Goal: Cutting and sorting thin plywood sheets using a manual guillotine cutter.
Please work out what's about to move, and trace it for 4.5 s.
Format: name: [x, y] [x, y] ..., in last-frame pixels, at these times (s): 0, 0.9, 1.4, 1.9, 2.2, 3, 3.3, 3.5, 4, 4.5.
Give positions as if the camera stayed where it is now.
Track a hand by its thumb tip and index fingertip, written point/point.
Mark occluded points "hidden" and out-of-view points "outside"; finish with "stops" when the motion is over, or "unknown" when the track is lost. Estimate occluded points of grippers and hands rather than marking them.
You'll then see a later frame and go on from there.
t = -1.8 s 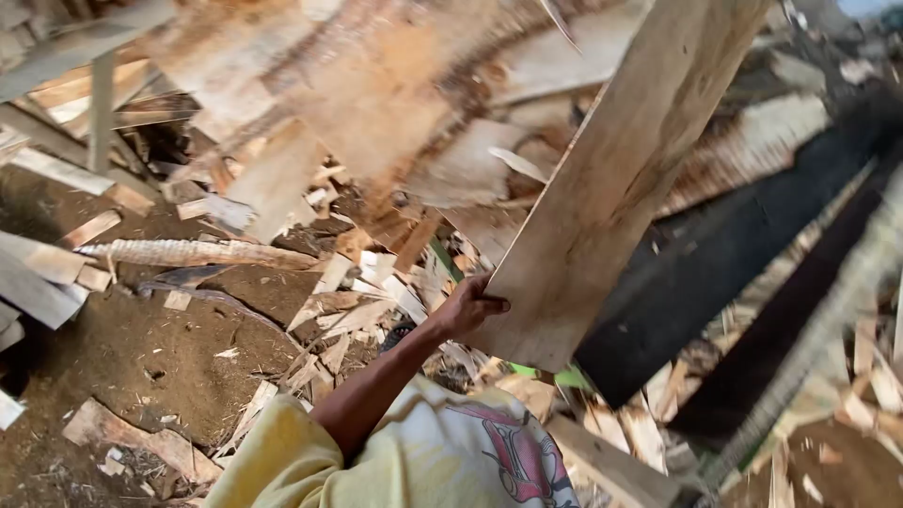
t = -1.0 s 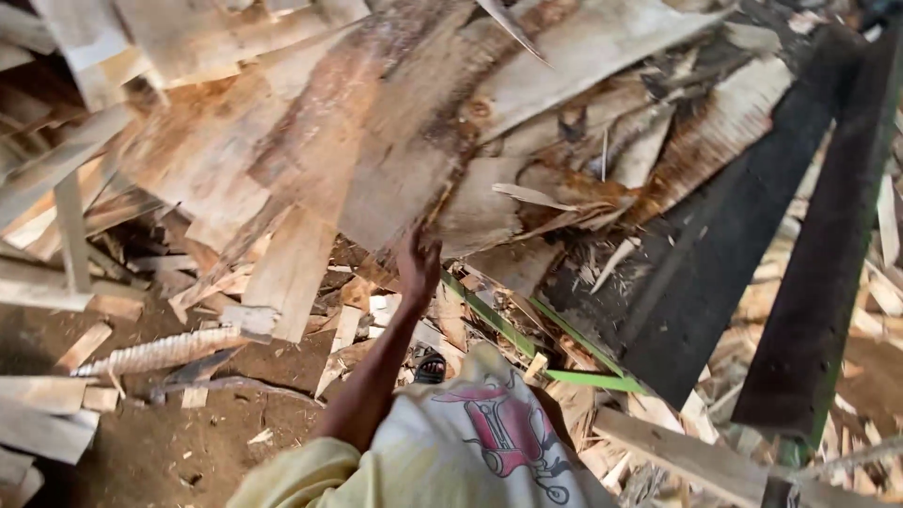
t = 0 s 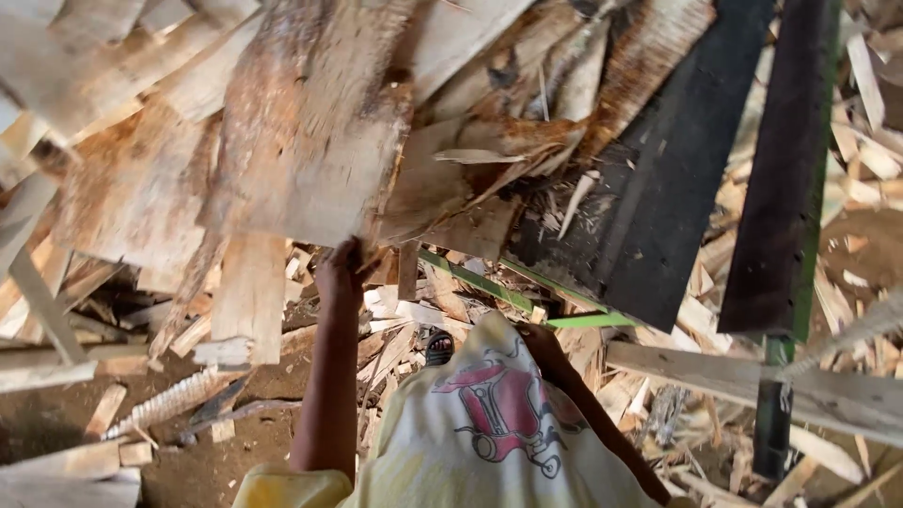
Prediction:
green guillotine blade arm with black handle: [787, 176] [787, 176] outside outside [892, 282] [833, 187] stops
large ragged bark-edged veneer sheet: [313, 120] [516, 172] [516, 172] [516, 172] [516, 172] [456, 153] [459, 143] [503, 121] [533, 82] [568, 93]
long narrow veneer strip: [649, 63] [649, 63] [649, 63] [649, 63] [649, 63] [649, 63] [649, 63] [649, 63] outside outside
left hand: [353, 241]/[364, 242] [769, 446]/[768, 432] [897, 488]/[888, 469] [872, 484]/[852, 465] [848, 482]/[841, 464] [503, 253]/[500, 244] [500, 249]/[498, 248] [496, 271]/[498, 261] [489, 263]/[491, 254] [550, 234]/[537, 185]
right hand: [518, 333]/[515, 329] [625, 401]/[618, 398] [675, 429]/[664, 424] [691, 465]/[679, 457] [687, 471]/[673, 463] [597, 348]/[585, 344] [606, 249]/[603, 241] [634, 164]/[653, 155] [662, 100]/[671, 105] [751, 121]/[751, 121]

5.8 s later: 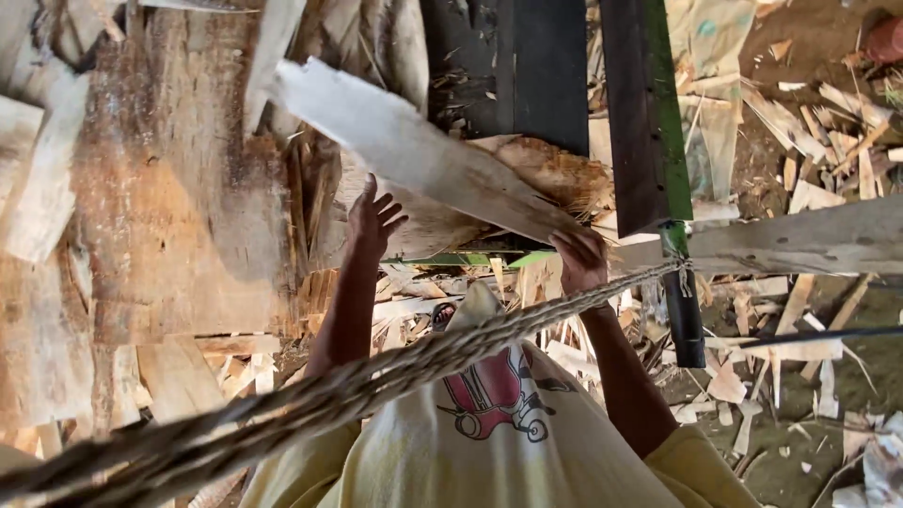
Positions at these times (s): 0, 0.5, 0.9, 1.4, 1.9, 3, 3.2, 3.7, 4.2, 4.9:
green guillotine blade arm with black handle: [642, 113] [642, 113] [632, 128] [638, 115] [638, 116] [635, 107] [635, 107] [635, 107] [635, 107] [661, 118]
long narrow veneer strip: [423, 152] [431, 165] [424, 148] [430, 149] [382, 151] [526, 121] [558, 123] [623, 109] [575, 134] [588, 123]
curved brown veneer piece with pointed tip: [529, 172] [529, 172] [529, 172] [529, 172] [529, 172] [424, 176] [427, 168] [347, 125] [379, 131] [379, 131]
left hand: [371, 179]/[372, 187] [420, 201]/[414, 197] [430, 176]/[423, 177] [430, 174]/[422, 175] [374, 174]/[369, 174] [436, 252]/[433, 201] [418, 230]/[428, 209] [242, 157]/[256, 156] [536, 235]/[527, 223] [536, 197]/[528, 183]
right hand: [564, 249]/[553, 235] [695, 271]/[657, 268] [639, 294]/[657, 285] [648, 303]/[667, 283] [640, 301]/[656, 290] [572, 299]/[569, 298] [581, 294]/[582, 296] [584, 288]/[580, 282] [577, 268]/[578, 250] [665, 290]/[674, 269]

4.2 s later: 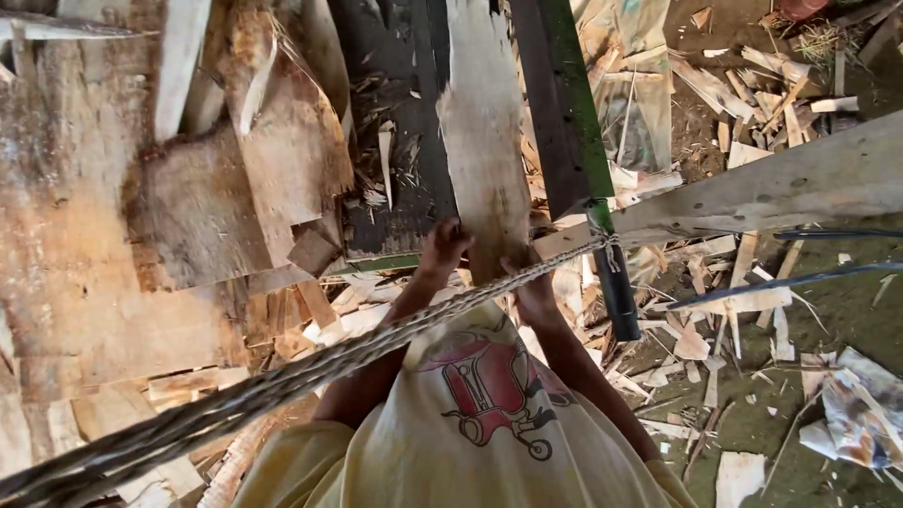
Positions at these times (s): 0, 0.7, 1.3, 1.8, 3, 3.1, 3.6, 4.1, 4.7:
green guillotine blade arm with black handle: [562, 106] [578, 104] [560, 107] [582, 102] [573, 98] [585, 100] [600, 111] [559, 119] [552, 125]
long narrow veneer strip: [484, 134] [494, 124] [487, 114] [493, 119] [427, 91] [433, 68] [490, 113] [492, 118] [492, 121]
left hand: [475, 234]/[467, 224] [475, 196]/[466, 183] [469, 170]/[460, 156] [471, 162]/[462, 151] [440, 173]/[431, 177] [433, 161]/[436, 172] [459, 159]/[453, 148] [479, 154]/[468, 123] [469, 150]/[471, 123]
right hand: [520, 263]/[520, 244] [592, 278]/[601, 256] [583, 278]/[598, 247] [603, 268]/[610, 254] [579, 278]/[591, 273] [583, 278]/[594, 273] [587, 273]/[601, 253] [567, 281]/[583, 251] [567, 284]/[582, 253]

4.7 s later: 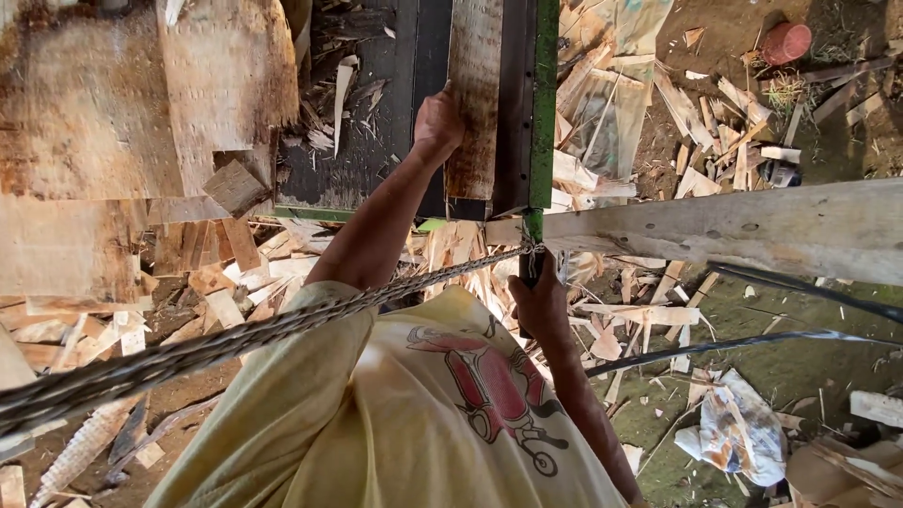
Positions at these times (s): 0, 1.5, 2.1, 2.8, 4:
green guillotine blade arm with black handle: [528, 106] [522, 102] [549, 107] [549, 116] [550, 105]
long narrow veneer strip: [474, 85] [393, 59] [301, 93] [342, 111] [393, 137]
left hand: [444, 112]/[452, 81] [383, 80]/[382, 74] [363, 108]/[371, 106] [433, 131]/[430, 137] [332, 198]/[341, 172]
right hand: [513, 279]/[536, 250] [505, 275]/[522, 263] [535, 278]/[550, 263] [536, 281]/[555, 275] [536, 282]/[551, 276]

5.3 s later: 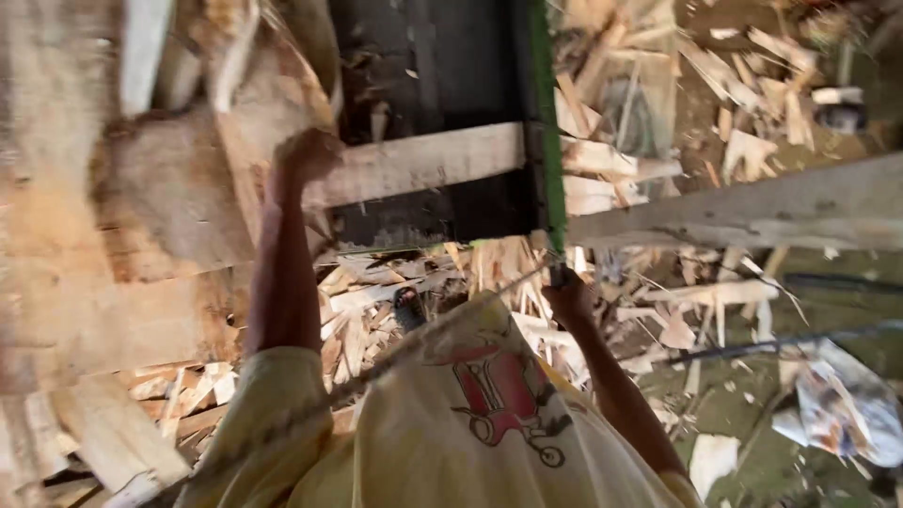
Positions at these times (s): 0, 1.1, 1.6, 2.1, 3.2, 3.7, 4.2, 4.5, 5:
green guillotine blade arm with black handle: [539, 120] [528, 28] [492, 46] outside [517, 41] [502, 84] stops
long narrow veneer strip: [416, 162] [309, 130] [204, 197] hidden hidden hidden hidden hidden hidden
curved brown veneer piece with pointed tip: [268, 113] [268, 113] [268, 113] [268, 113] [249, 204] [287, 144] [320, 157] [348, 135] [351, 130]
short squarish brown veneer piece: [169, 195] [169, 195] [169, 195] [169, 195] [149, 234] [204, 254] [226, 283] [205, 296] [145, 263]
left hand: [332, 160]/[340, 153] [346, 262]/[341, 257] [287, 281]/[281, 273] outside [158, 258]/[165, 261] [237, 280]/[234, 273] [278, 305]/[280, 295] [256, 311]/[253, 297] [148, 307]/[157, 297]
right hand: [544, 282]/[558, 276] [574, 252]/[598, 248] [558, 239]/[590, 223] [581, 228]/[607, 223] [553, 282]/[598, 267] [386, 296]/[392, 266] [315, 275]/[318, 267] [360, 258]/[354, 248] [434, 229]/[427, 232]

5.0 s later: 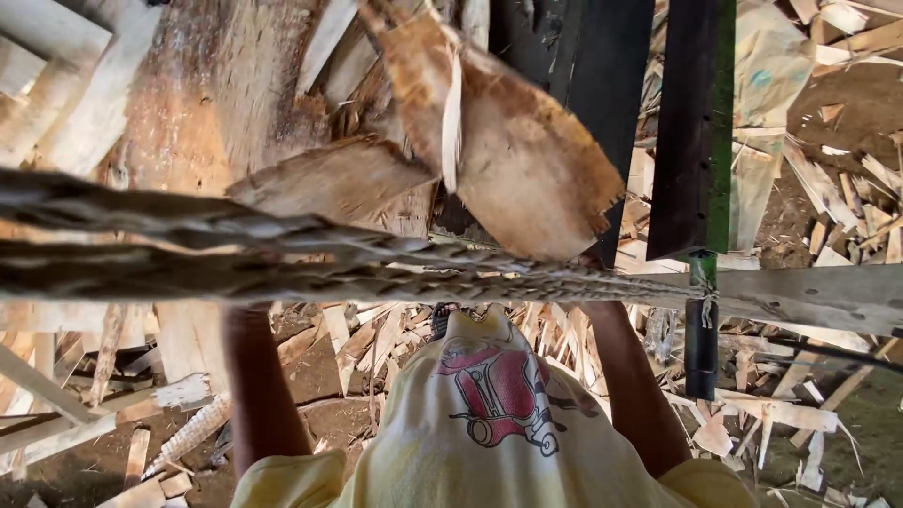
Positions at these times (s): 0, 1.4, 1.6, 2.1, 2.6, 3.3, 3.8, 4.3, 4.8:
green guillotine blade arm with black handle: [696, 130] [696, 130] [696, 130] [696, 130] [728, 147] [689, 138] [725, 139] [653, 152] [683, 142]
curved brown veneer piece with pointed tip: [508, 148] [573, 189] [581, 176] [633, 172] [610, 231] [610, 148] [623, 140] [600, 133] [572, 141]
short squarish brown veneer piece: [327, 190] [269, 109] [288, 104] stops
left hand: [324, 225]/[330, 221] [399, 75]/[402, 107] [518, 239]/[527, 220] [553, 227]/[555, 222] [530, 249]/[515, 249] [553, 190]/[550, 191] [572, 180]/[563, 184] [548, 194]/[543, 187] [518, 191]/[521, 181]
right hand: [563, 257]/[550, 257] [570, 305]/[579, 279] [542, 294]/[545, 268] [608, 329]/[604, 331] [747, 333]/[710, 312] [663, 319]/[675, 294] [710, 313]/[729, 288] [608, 320]/[624, 308] [653, 311]/[663, 307]

